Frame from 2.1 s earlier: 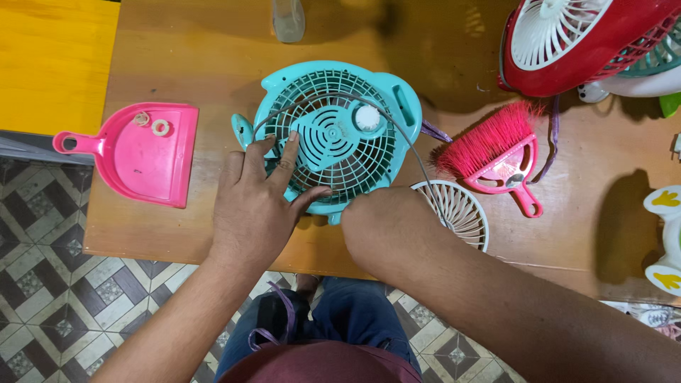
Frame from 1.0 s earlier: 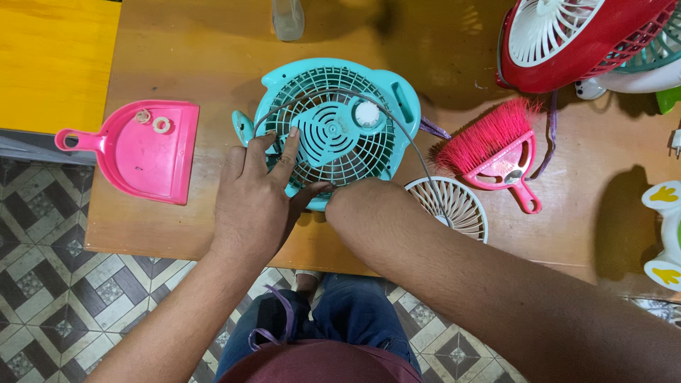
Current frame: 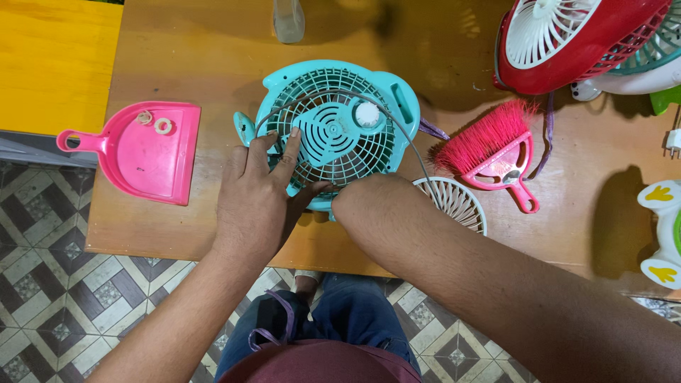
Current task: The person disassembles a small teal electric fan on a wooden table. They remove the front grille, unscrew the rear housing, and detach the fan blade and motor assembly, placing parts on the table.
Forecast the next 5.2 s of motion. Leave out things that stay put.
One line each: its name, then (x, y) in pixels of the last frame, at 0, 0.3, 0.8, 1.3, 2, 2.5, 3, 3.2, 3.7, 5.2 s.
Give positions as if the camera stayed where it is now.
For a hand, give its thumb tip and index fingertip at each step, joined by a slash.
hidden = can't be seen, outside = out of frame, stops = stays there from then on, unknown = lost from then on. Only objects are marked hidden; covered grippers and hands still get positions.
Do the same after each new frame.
left hand: (322, 188)/(294, 135) (323, 188)/(293, 133) (321, 189)/(293, 136) (327, 192)/(294, 136) (326, 190)/(293, 134) (324, 188)/(294, 134) (330, 233)/(332, 217) (340, 228)/(338, 219) (340, 225)/(339, 216) (343, 213)/(340, 210)
right hand: (382, 236)/(374, 229) (371, 225)/(374, 221) (392, 239)/(373, 206) (367, 230)/(374, 227) (354, 221)/(381, 227) (364, 227)/(351, 207) (348, 233)/(349, 204) (363, 229)/(355, 200) (333, 213)/(377, 198) (361, 222)/(369, 206)

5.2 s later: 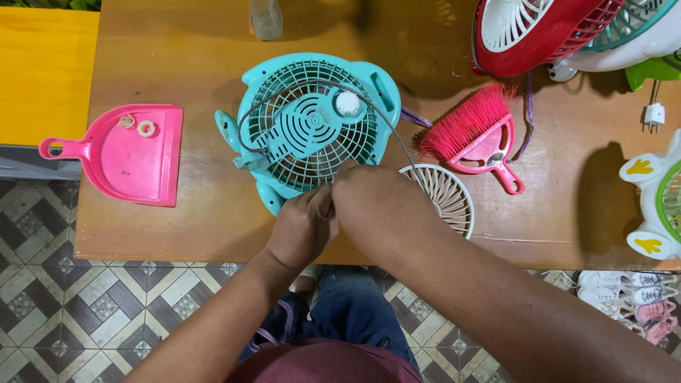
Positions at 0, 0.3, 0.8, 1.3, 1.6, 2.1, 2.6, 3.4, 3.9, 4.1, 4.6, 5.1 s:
teal fan rear housing with motor and blades: (309, 129) (315, 127) (313, 130) (314, 132) (314, 130) (309, 132) (312, 130) (322, 135) (321, 135) (321, 135) (313, 134) (313, 120)
teal penguin-shaped fan front housing: hidden hidden hidden hidden hidden hidden hidden hidden (334, 206) (334, 206) (326, 204) (328, 190)
screwdriver with yellow and black handle: hidden hidden hidden hidden hidden hidden hidden hidden (489, 195) (478, 186) (474, 182) (494, 171)
left hand: (335, 204)/(332, 201) (332, 218)/(331, 203) (335, 208)/(335, 201) (333, 216)/(337, 200) (334, 213)/(337, 203) (333, 212)/(332, 204) (332, 210)/(330, 208) (330, 211)/(331, 206) (297, 210)/(286, 188) (262, 194)/(239, 168) (264, 182)/(261, 173) (254, 176)/(248, 163)
right hand: (351, 210)/(358, 194) (357, 222)/(348, 191) (348, 228)/(365, 211) (340, 217)/(372, 208) (360, 214)/(358, 196) (357, 224)/(359, 203) (344, 209)/(365, 201) (334, 207)/(351, 195) (503, 196)/(492, 188) (485, 189)/(481, 178) (462, 180)/(473, 168) (378, 113)/(397, 74)

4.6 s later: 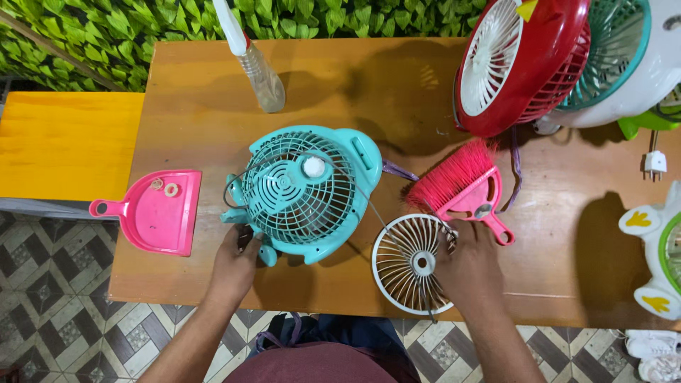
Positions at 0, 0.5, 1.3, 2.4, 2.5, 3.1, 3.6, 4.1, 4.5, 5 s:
teal fan rear housing with motor and blades: (300, 191) (293, 184) (276, 176) (290, 190) (291, 193) (288, 191) (292, 198) (291, 198) (294, 200) (301, 198)
teal penguin-shaped fan front housing: (313, 254) (307, 246) (279, 208) (295, 196) (295, 198) (295, 192) (284, 197) (279, 201) (288, 207) (238, 191)
screwdriver with yellow and black handle: (449, 236) (466, 229) stops
left hand: (260, 234)/(259, 224) (249, 231)/(247, 218) (182, 217)/(184, 198) (295, 224)/(265, 202) (298, 227)/(267, 208) (284, 206)/(261, 210) (274, 210)/(246, 216) (267, 219)/(240, 221) (278, 223)/(251, 221) (244, 225)/(237, 186)
right hand: (439, 233)/(451, 221) (352, 175)/(373, 135) (343, 199)/(371, 207) (349, 190)/(365, 176) (352, 207)/(371, 185) (368, 218)/(363, 215) (370, 212)/(376, 226) (384, 205)/(386, 199) (386, 196)/(368, 196) (369, 315)/(354, 276)

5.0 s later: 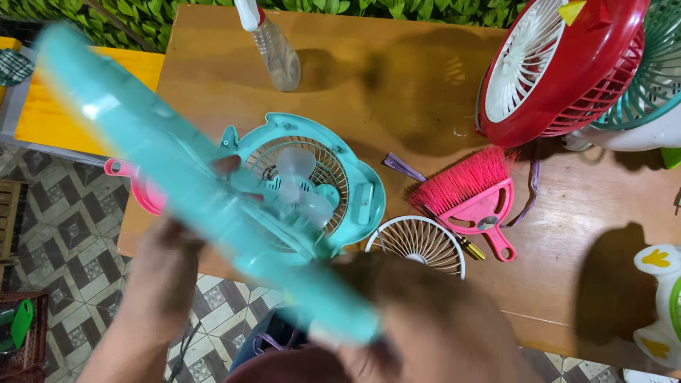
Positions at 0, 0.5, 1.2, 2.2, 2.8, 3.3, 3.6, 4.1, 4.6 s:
teal fan rear housing with motor and blades: (300, 189) (300, 189) (300, 189) (294, 189) (293, 189) (296, 187) (293, 197) (288, 208) (288, 207)
teal penguin-shaped fan front housing: (208, 186) (256, 200) (290, 179) (395, 81) (393, 80) (398, 72) stops
left hand: (219, 218)/(223, 174) (153, 223)/(210, 176) (169, 199)/(227, 176) (224, 225)/(235, 230) (221, 228)/(233, 231) (224, 225)/(234, 230) (217, 229)/(224, 236) (210, 238)/(221, 247) (208, 234)/(213, 245)
right hand: (334, 331)/(325, 287) (313, 338)/(303, 283) (375, 220)/(367, 214) (430, 121)/(423, 127) (422, 120)/(422, 129) (403, 130)/(410, 125) (366, 161)/(366, 160) (328, 158)/(341, 166) (328, 162)/(336, 172)

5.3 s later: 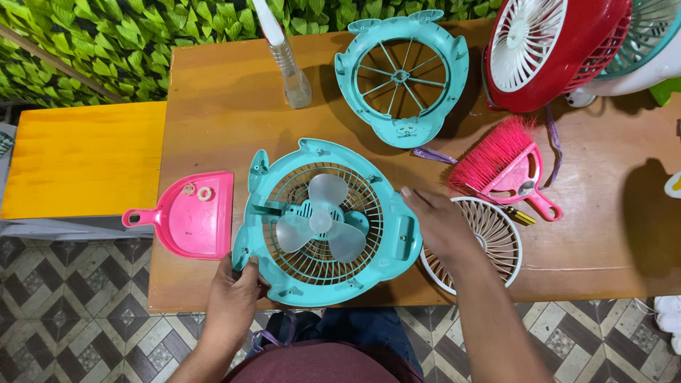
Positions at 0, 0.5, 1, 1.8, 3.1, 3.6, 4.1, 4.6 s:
teal fan rear housing with motor and blades: (322, 223) (300, 231) (251, 231) (259, 226) (318, 219) (322, 219) (320, 215) (329, 214)
left hand: (254, 258)/(257, 257) (230, 239)/(233, 235) (198, 247)/(206, 241) (202, 246)/(203, 231) (247, 281)/(261, 266) (266, 293)/(276, 274) (264, 283)/(279, 296) (257, 274)/(271, 279)
right hand: (403, 192)/(392, 201) (401, 224)/(380, 228) (399, 224)/(392, 214) (372, 235)/(376, 232) (160, 238)/(165, 237) (174, 235)/(178, 231) (133, 235)/(151, 235) (617, 234)/(604, 233)

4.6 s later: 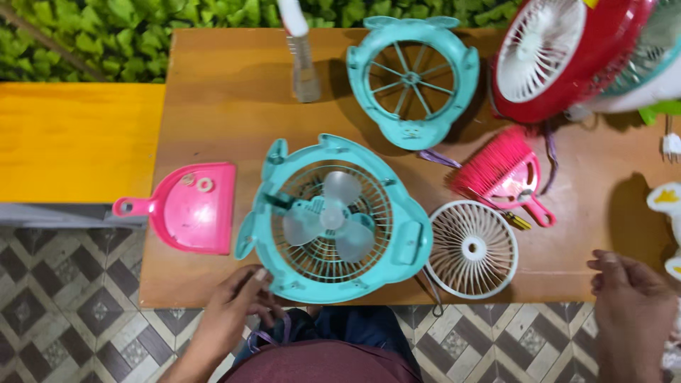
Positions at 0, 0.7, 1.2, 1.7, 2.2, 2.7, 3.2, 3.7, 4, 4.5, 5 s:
teal fan rear housing with motor and blades: (333, 220) (337, 225) (317, 226) (302, 223) (316, 210) (299, 222) (332, 225) stops
screwdriver with yellow and black handle: (515, 220) (515, 230) (498, 234) (427, 238) (397, 236) (380, 240) (402, 228) (407, 229) (400, 236) (400, 233) (393, 226)
left hand: (258, 276)/(271, 282) (402, 255)/(390, 214) (444, 246)/(383, 181) (408, 252)/(360, 181) (315, 280)/(310, 189) (277, 260)/(275, 192) (334, 262)/(324, 198) stops
right hand: (604, 256)/(592, 254) (514, 234)/(518, 222) (508, 235)/(515, 227) (438, 239)/(434, 240) (399, 231)/(394, 232) (387, 239)/(381, 242) (413, 226)/(403, 228) (406, 230)/(394, 225) (400, 237)/(396, 236) (405, 231)/(403, 239) (408, 224)/(396, 236)

